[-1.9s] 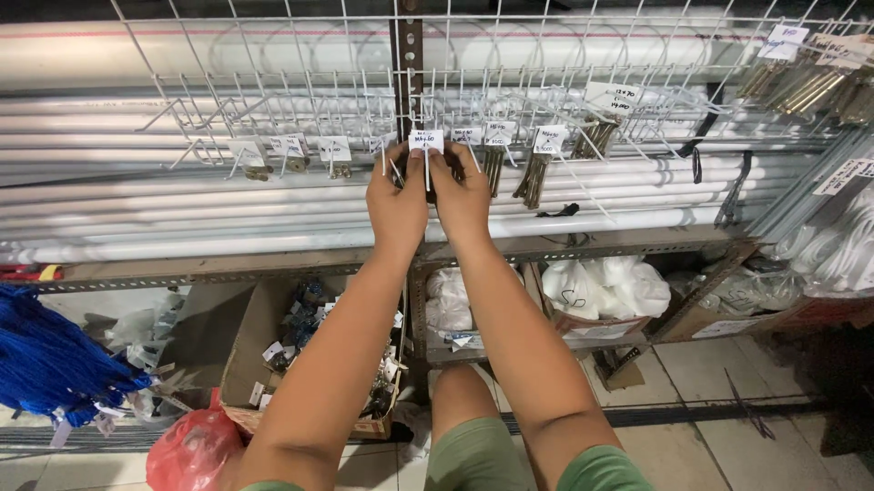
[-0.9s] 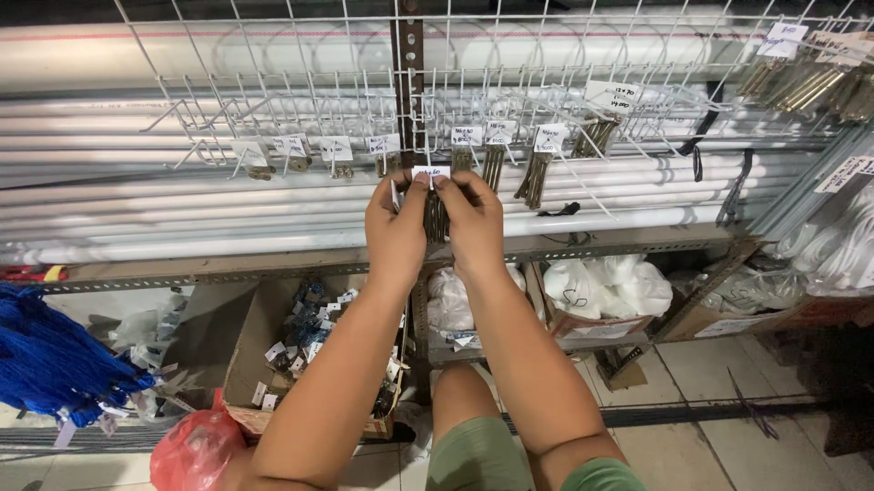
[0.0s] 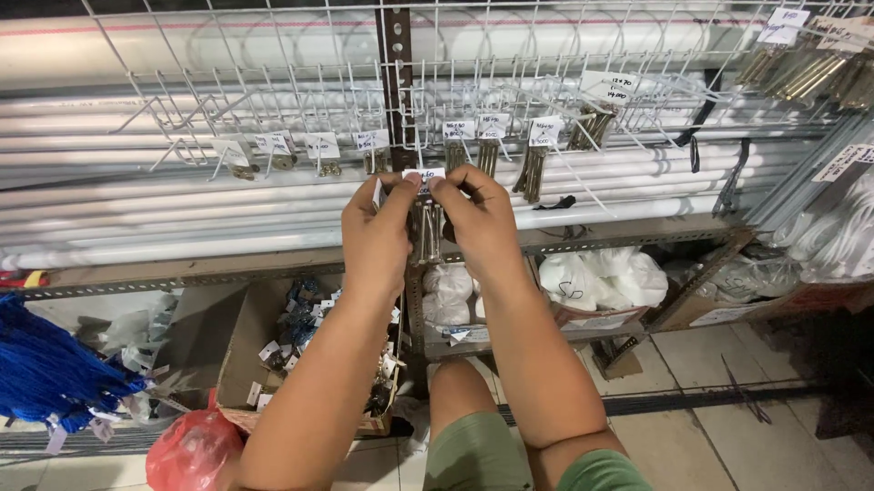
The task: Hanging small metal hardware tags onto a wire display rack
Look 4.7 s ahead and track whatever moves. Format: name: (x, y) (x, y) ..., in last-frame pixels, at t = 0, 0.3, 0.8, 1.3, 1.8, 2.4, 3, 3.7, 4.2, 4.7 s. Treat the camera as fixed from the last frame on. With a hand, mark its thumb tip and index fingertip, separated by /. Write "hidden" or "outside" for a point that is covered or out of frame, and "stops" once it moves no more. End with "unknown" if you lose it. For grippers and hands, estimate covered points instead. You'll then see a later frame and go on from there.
long brass bolt pack with white tag: (489, 145) (489, 145) (489, 145) (484, 145) (480, 156) (492, 185) (586, 263) (587, 248) (541, 178) (536, 175)
M8x60 bolt pack with white tag: (426, 214) (432, 219) (403, 335) (374, 455) (368, 460) (369, 458) (368, 457) (374, 458) (375, 460) (376, 465)
M8x60 bolt pack with white tag: (426, 214) (432, 219) (403, 335) (374, 455) (368, 460) hidden hidden hidden hidden hidden
M8x60 bolt pack with white tag: (426, 214) (432, 219) (403, 335) (374, 455) (368, 460) hidden hidden hidden hidden hidden
M6x40 short bolt pack with white tag: (378, 195) (379, 197) (357, 331) (336, 456) (330, 462) hidden hidden hidden hidden hidden
left hand: (415, 173)/(397, 178) (411, 183)/(412, 189) (392, 313)/(386, 309) (368, 439)/(370, 439) (363, 446)/(362, 449) (363, 449)/(358, 450) (365, 454)/(361, 453) (373, 454)/(371, 452) (372, 454)/(370, 456) (373, 461)/(369, 461)
right hand: (433, 180)/(441, 196) (435, 180)/(443, 199) (505, 186)/(506, 167) (492, 140)/(502, 129) (495, 141)/(506, 125) (515, 161)/(515, 153) (619, 233)/(630, 227) (618, 221)/(620, 215) (568, 153)/(572, 159) (557, 169)/(573, 165)

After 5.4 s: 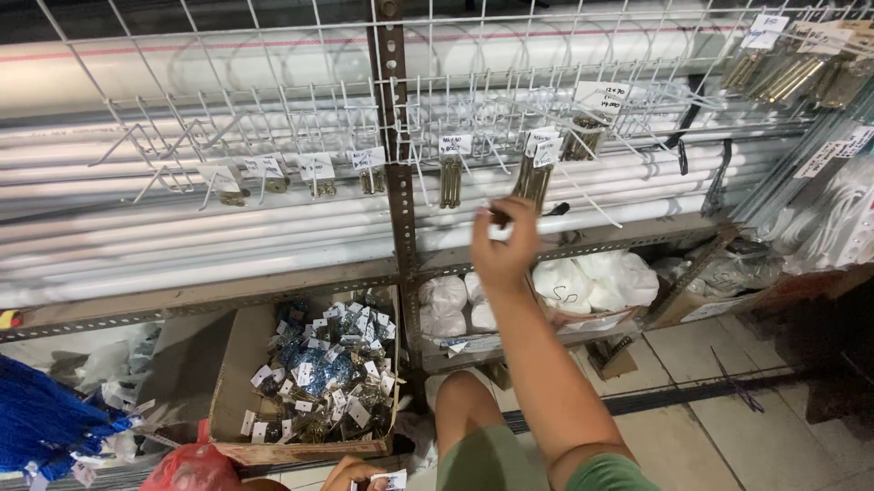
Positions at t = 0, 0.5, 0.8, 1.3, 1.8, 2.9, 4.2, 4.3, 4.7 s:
medium brass bolt pack with white tag: (452, 170) (451, 161) (454, 180) (493, 211) (506, 197) (506, 197) (477, 155) (477, 155) (488, 152)
M8x60 bolt pack with white tag: (389, 481) (388, 484) (389, 482) (391, 480) (391, 479) (465, 230) (458, 209) stops
M8x60 bolt pack with white tag: hidden hidden hidden hidden hidden (465, 230) (458, 209) stops
M8x60 bolt pack with white tag: hidden hidden hidden hidden hidden (465, 230) (458, 209) stops
M6x40 short bolt pack with white tag: hidden hidden hidden hidden hidden (426, 234) (418, 207) (416, 207) (421, 215)
left hand: (384, 475)/(380, 478) (382, 476)/(381, 481) (385, 479)/(380, 479) (390, 474)/(385, 477) (387, 468)/(383, 473) (448, 203)/(450, 211) (439, 179)/(440, 185) (441, 177)/(439, 189) (443, 190)/(441, 198)
right hand: (480, 207)/(494, 201) (447, 167)/(465, 154) (464, 167)/(469, 161) (507, 197)/(513, 194) (518, 175)/(518, 180) (514, 173)/(510, 184) (476, 140)/(477, 152) (475, 150)/(487, 148) (455, 239)/(459, 205)

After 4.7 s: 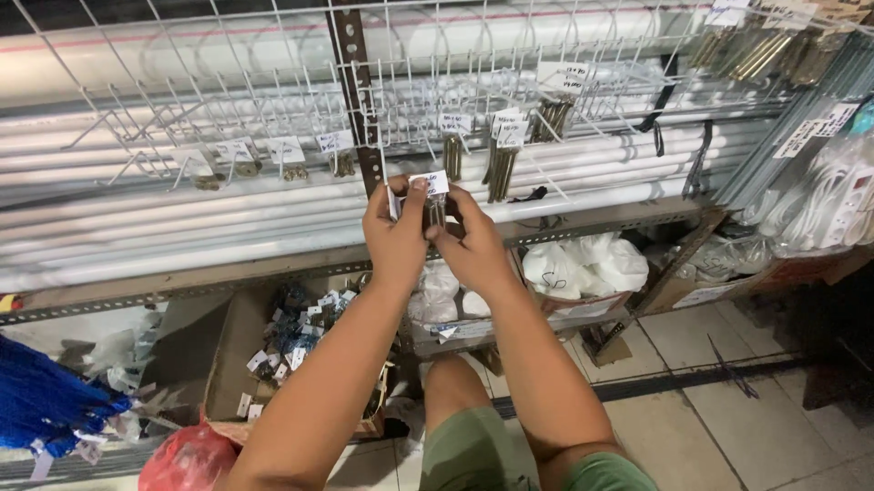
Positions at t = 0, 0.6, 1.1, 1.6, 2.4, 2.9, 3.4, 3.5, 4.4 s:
M8x60 bolt pack with white tag: (433, 202) (453, 201) (467, 204) (452, 217) (456, 196) (439, 182) (431, 186) (431, 181) (425, 181)
M8x60 bolt pack with white tag: (433, 202) (433, 206) (433, 199) (426, 221) (409, 216) (406, 216) (402, 218) stops
M8x60 bolt pack with white tag: (433, 202) (433, 206) (433, 199) (422, 220) (387, 224) (386, 226) (382, 227) stops
M6x40 short bolt pack with white tag: (393, 205) (408, 215) (403, 214) (406, 234) (379, 245) (377, 245) stops
left hand: (414, 179)/(413, 188) (437, 205)/(427, 197) (428, 197)/(423, 194) (436, 226)/(425, 216) (408, 222)/(402, 224) (407, 225)/(395, 220) (400, 224)/(389, 219) stops
right hand: (429, 228)/(432, 194) (455, 214)/(448, 204) (463, 219)/(466, 209) (448, 226)/(457, 217) (455, 205)/(468, 209) (447, 192)/(455, 188) (442, 189)/(449, 189) (441, 189)/(451, 189) (434, 197)/(447, 166)

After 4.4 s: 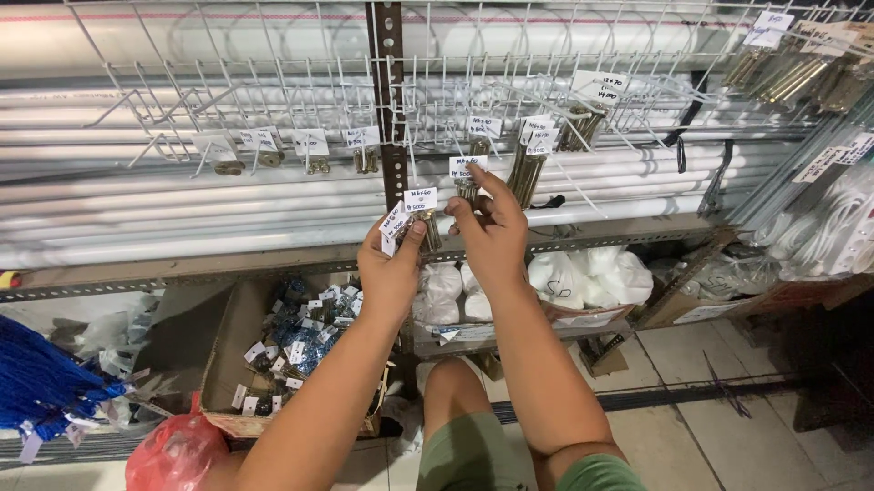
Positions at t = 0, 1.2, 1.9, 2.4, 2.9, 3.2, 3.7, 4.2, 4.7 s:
M8x60 bolt pack with white tag: (467, 183) (448, 142) stops
M8x60 bolt pack with white tag: (426, 218) (441, 228) (459, 175) (450, 155) stops
M8x60 bolt pack with white tag: (397, 225) (411, 229) (424, 220) (435, 222) (469, 210) (467, 193) (447, 164) stops
M6x40 short bolt pack with white tag: (388, 244) (393, 245) (402, 228) (408, 228) (427, 212) (427, 192) (403, 202) (408, 286) (407, 301)
left hand: (420, 222)/(409, 215) (429, 229)/(418, 219) (448, 214)/(432, 210) (447, 219)/(430, 207) (454, 191)/(450, 192) (452, 172)/(451, 171) (435, 195)/(414, 181) (407, 296)/(388, 267) (390, 306)/(392, 297)
right hand: (458, 198)/(473, 168) (439, 208)/(443, 205) (470, 153)/(473, 155) (464, 187)/(460, 191) (482, 187)/(480, 192) (479, 169)/(477, 171) (459, 141)/(467, 153) (418, 275)/(415, 271) (418, 288)/(415, 288)

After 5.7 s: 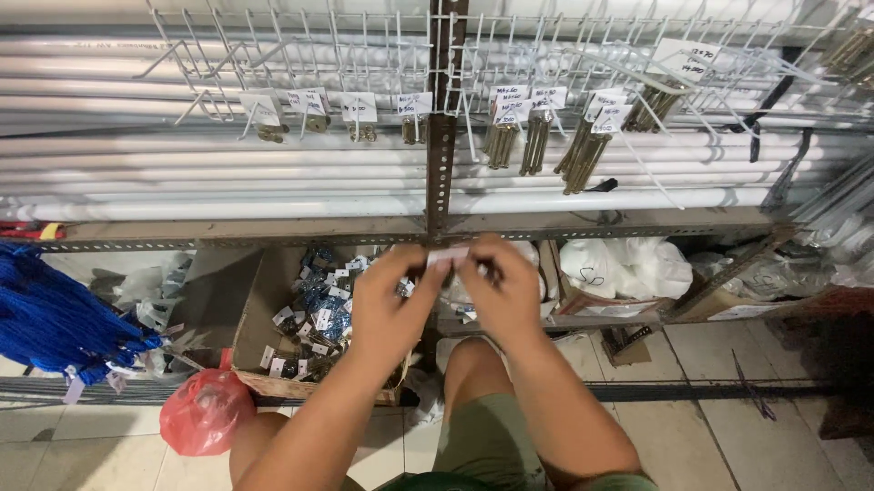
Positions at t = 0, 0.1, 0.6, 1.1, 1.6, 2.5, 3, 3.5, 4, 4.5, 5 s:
M6x40 short bolt pack with white tag: (448, 266) (458, 223) (467, 180) (465, 180) (457, 180) (457, 124) (460, 124) hidden hidden hidden hidden
screw pack with tan tag: hidden hidden hidden hidden hidden hidden hidden hidden hidden (398, 307) (368, 321)
left hand: (442, 261)/(438, 262) (450, 217)/(447, 219) (451, 162)/(460, 159) (455, 160)/(461, 144) (442, 161)/(453, 152) (454, 140)/(459, 118) (434, 272)/(437, 249) (347, 356)/(345, 354) (353, 364)/(354, 361) (353, 348)/(350, 350) (373, 341)/(366, 342)
right hand: (463, 262)/(465, 263) (476, 223)/(474, 219) (485, 162)/(485, 165) (490, 164)/(490, 164) (480, 164)/(482, 163) (475, 147)/(469, 133) (442, 265)/(436, 247) (422, 355)/(414, 341) (420, 327)/(422, 315) (400, 311)/(407, 308) (372, 324)/(374, 317)

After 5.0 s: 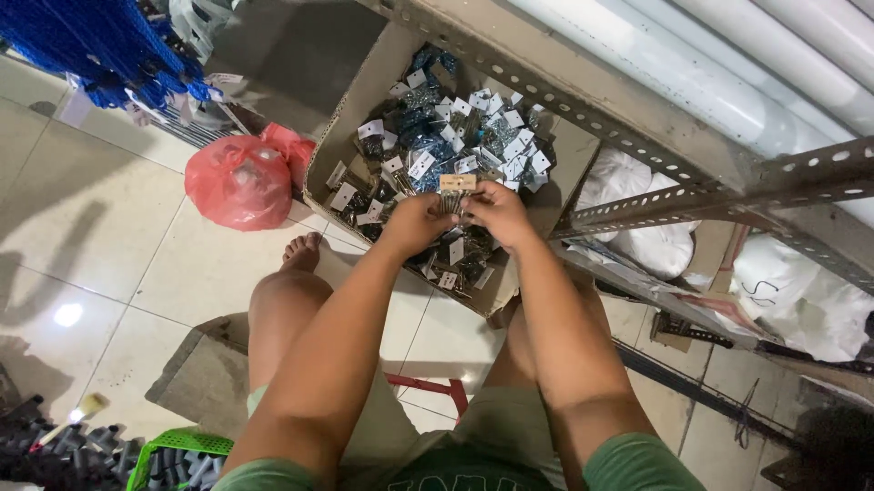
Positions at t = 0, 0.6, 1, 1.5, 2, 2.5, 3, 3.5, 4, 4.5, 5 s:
screw pack with tan tag: (455, 194) (390, 168) (375, 169) hidden hidden hidden hidden hidden hidden hidden hidden
small screw pack with white tag: hidden hidden (491, 213) (475, 212) (450, 214) (444, 205) (421, 182) (435, 199) (437, 199) (452, 261) (493, 318)
small screw pack with white tag: hidden hidden hidden hidden hidden hidden (459, 210) (455, 201) (458, 203) (486, 299) (532, 362)
left hand: (452, 223)/(439, 217) (378, 196)/(372, 201) (367, 193)/(359, 187) (366, 194)/(363, 195) (446, 230)/(442, 212) (442, 226)/(422, 225) (427, 200)/(411, 205) (462, 233)/(434, 220) (459, 229)/(434, 218) (449, 266)/(458, 268) (502, 337)/(506, 319)
right hand: (458, 200)/(462, 191) (487, 239)/(483, 223) (474, 236)/(482, 222) (468, 225)/(463, 223) (465, 209)/(461, 204) (459, 233)/(459, 219) (454, 216)/(461, 209) (462, 191)/(471, 188) (470, 198)/(470, 182) (501, 295)/(507, 289) (547, 357)/(550, 349)

